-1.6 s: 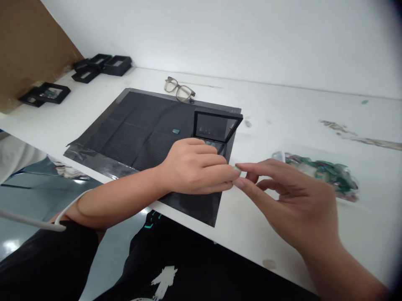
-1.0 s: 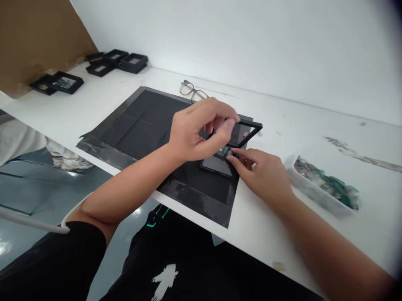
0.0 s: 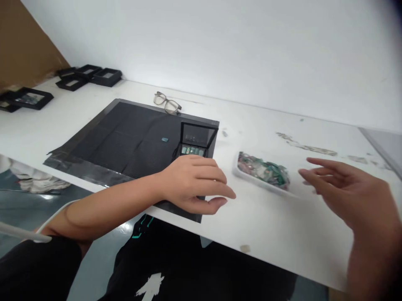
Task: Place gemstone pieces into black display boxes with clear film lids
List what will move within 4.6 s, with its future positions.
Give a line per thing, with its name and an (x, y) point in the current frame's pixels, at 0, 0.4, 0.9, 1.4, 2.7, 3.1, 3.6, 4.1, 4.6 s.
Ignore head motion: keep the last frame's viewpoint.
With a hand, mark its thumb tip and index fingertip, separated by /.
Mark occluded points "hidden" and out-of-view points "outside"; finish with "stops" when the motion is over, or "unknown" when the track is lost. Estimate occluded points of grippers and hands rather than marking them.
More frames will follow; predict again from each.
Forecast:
clear plastic tub of gemstones: (263, 173) (254, 183) (253, 185) (249, 184) (244, 184) (245, 184) (235, 185) stops
green oval gemstone: hidden hidden hidden hidden (247, 170) (247, 167) (261, 184) (244, 195) (237, 188)
left hand: (224, 196)/(232, 195) (234, 221)/(242, 198) (233, 212)/(227, 198) (233, 209)/(223, 200) (230, 202)/(217, 198) (229, 203)/(221, 200) (238, 197)/(262, 168) (247, 203)/(256, 197) (239, 199)/(243, 190)
right hand: (295, 170)/(302, 160) (288, 149)/(293, 142) (255, 173)/(253, 172) (261, 172)/(254, 173) (253, 172)/(248, 174) (254, 172)/(253, 176) (265, 187)/(264, 201) (245, 199)/(246, 208) (237, 189)/(236, 191)

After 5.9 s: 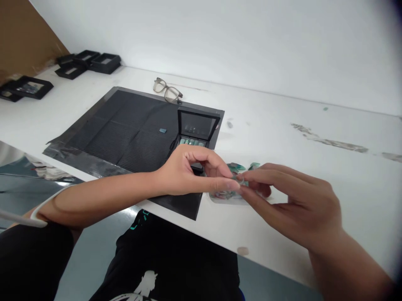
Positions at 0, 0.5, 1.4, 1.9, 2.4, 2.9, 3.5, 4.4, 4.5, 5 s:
green oval gemstone: (238, 180) (230, 170) (227, 169) (178, 137) (176, 153) (177, 153) hidden hidden hidden hidden
left hand: (237, 193)/(229, 180) (235, 183)/(226, 177) (234, 166)/(224, 171) (189, 130)/(176, 145) (180, 148)/(172, 155) (181, 148)/(170, 150) (233, 209)/(215, 188) (230, 176)/(243, 187) (234, 178)/(246, 184) (242, 184)/(255, 175)
right hand: (239, 186)/(239, 184) (250, 173)/(255, 175) (240, 181)/(237, 179) (246, 183)/(241, 180) (248, 183)/(241, 179) (248, 180)/(245, 177) (270, 194)/(263, 178) (265, 172)/(265, 166) (263, 174)/(261, 168) (246, 177)/(234, 177)

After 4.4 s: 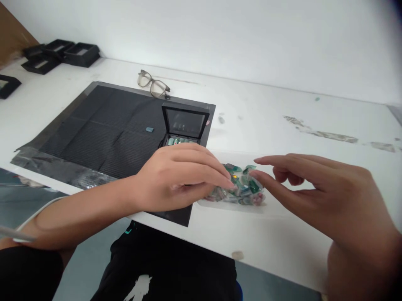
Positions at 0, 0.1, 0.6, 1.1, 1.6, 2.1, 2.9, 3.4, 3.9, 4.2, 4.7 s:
green gemstone piece: hidden hidden hidden hidden hidden hidden hidden (239, 173) (240, 205) (236, 205) (232, 195)
left hand: (221, 183)/(235, 196) (225, 185)/(237, 192) (233, 193)/(247, 184) (224, 190)/(226, 191) (227, 197)/(231, 193) (226, 199)/(226, 193) (228, 220)/(228, 201) (231, 226)/(236, 206) (243, 219)/(244, 190) (239, 214)/(240, 191) (241, 214)/(235, 190)
right hand: (258, 172)/(258, 166) (256, 174)/(254, 168) (238, 177)/(226, 177) (242, 176)/(239, 181) (258, 175)/(261, 177) (257, 176)/(250, 180) (241, 179)/(243, 187) (241, 176)/(243, 179) (236, 198)/(232, 200) (231, 202)/(241, 212) (251, 183)/(235, 184)

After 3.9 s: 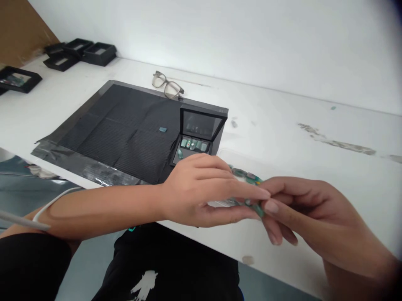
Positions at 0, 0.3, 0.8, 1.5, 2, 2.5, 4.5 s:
clear plastic tub of gemstones: (244, 186) (244, 186) (244, 186) (244, 186) (244, 186) (244, 186) (262, 200)
green gemstone piece: (259, 209) (257, 209) (259, 201) (190, 156) hidden hidden hidden
left hand: (263, 223)/(266, 194) (257, 218)/(261, 196) (264, 219)/(260, 194) (199, 162)/(196, 154) (195, 153)/(191, 156) (198, 167)/(193, 165) (260, 202)/(244, 197)
right hand: (256, 202)/(248, 204) (252, 205)/(259, 217) (272, 188)/(254, 188) (263, 188)/(255, 187) (267, 192)/(261, 182) (265, 189)/(260, 180) (345, 153)/(335, 164)

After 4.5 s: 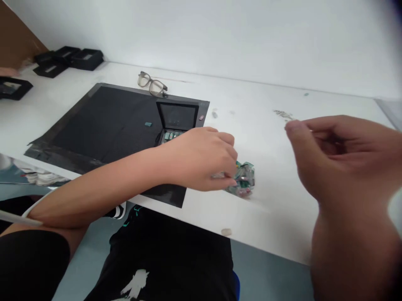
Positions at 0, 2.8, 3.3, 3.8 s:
clear plastic tub of gemstones: (236, 177) (229, 146) stops
pale green flat gemstone: hidden (236, 187) (245, 215) (244, 205)
left hand: (231, 178)/(220, 177) (243, 192)/(228, 191) (247, 225)/(240, 212) (249, 214)/(241, 203)

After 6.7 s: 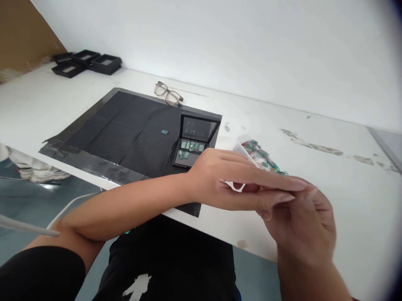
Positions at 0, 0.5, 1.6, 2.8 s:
pale green flat gemstone: (290, 192) (291, 200) hidden (291, 212)
left hand: (291, 197)/(299, 197) (292, 208)/(297, 197) (300, 221)/(295, 199) (298, 229)/(284, 203)
right hand: (305, 186)/(267, 192) (296, 200)/(279, 215) (282, 199)/(281, 223) (296, 212)/(274, 201)

